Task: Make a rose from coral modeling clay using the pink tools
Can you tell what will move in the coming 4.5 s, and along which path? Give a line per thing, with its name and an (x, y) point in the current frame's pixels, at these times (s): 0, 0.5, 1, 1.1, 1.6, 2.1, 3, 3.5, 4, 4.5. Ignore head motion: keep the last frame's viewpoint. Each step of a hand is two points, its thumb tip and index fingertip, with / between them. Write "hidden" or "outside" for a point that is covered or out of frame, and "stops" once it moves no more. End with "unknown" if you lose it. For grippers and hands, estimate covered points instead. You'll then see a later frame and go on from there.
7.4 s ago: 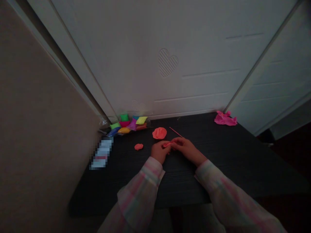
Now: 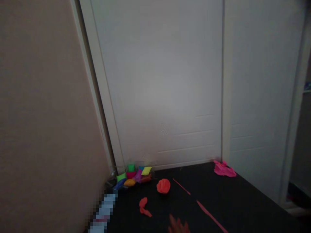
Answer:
small coral clay piece: hidden hidden outside outside outside (182, 225) hidden hidden hidden hidden

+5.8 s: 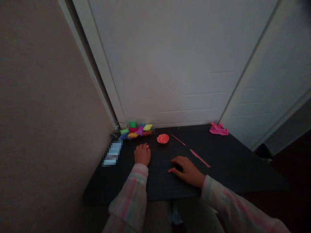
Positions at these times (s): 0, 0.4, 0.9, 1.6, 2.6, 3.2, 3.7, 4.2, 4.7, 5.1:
right hand: (173, 170)/(170, 164) (176, 168)/(174, 167) (169, 149)/(167, 148) (158, 157)/(160, 145) (162, 173)/(163, 156) (160, 160)/(161, 147) (161, 165)/(161, 152) (165, 179)/(163, 162) (158, 161)/(158, 147) (164, 184)/(161, 165)

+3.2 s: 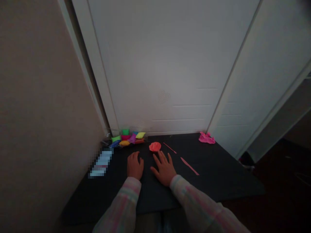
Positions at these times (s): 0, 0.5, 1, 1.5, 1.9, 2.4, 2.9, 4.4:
right hand: (151, 170)/(153, 157) (152, 176)/(153, 161) (156, 191)/(154, 172) (149, 171)/(150, 157) (155, 196)/(152, 176) (152, 185)/(150, 169) (149, 173)/(149, 160) (151, 185)/(149, 169)

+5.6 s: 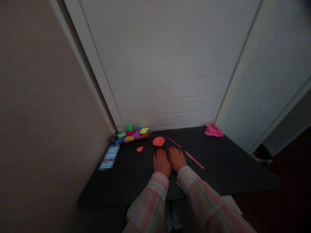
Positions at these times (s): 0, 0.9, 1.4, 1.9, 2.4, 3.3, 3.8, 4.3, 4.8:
left hand: (165, 157)/(164, 151) (166, 157)/(163, 150) (170, 172)/(166, 160) (167, 157)/(164, 150) (170, 174)/(166, 163) (168, 166)/(163, 157) (168, 171)/(163, 161) (166, 161)/(162, 154) (166, 170)/(161, 159)
right hand: (169, 153)/(167, 151) (169, 156)/(165, 150) (172, 169)/(170, 160) (169, 154)/(168, 148) (173, 169)/(170, 161) (172, 165)/(171, 157) (172, 167)/(171, 159) (172, 160)/(171, 153) (174, 167)/(173, 159)

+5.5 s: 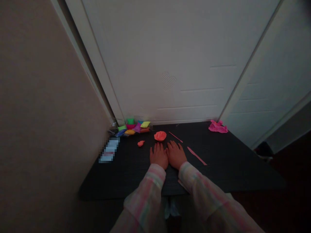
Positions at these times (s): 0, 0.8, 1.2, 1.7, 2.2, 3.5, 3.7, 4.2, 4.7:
left hand: (165, 150)/(162, 144) (166, 156)/(163, 148) (166, 156)/(163, 148) (167, 167)/(164, 157) (166, 154)/(164, 146) (166, 153)/(164, 146) (165, 152)/(163, 145) (168, 163)/(165, 155) (166, 156)/(165, 149)

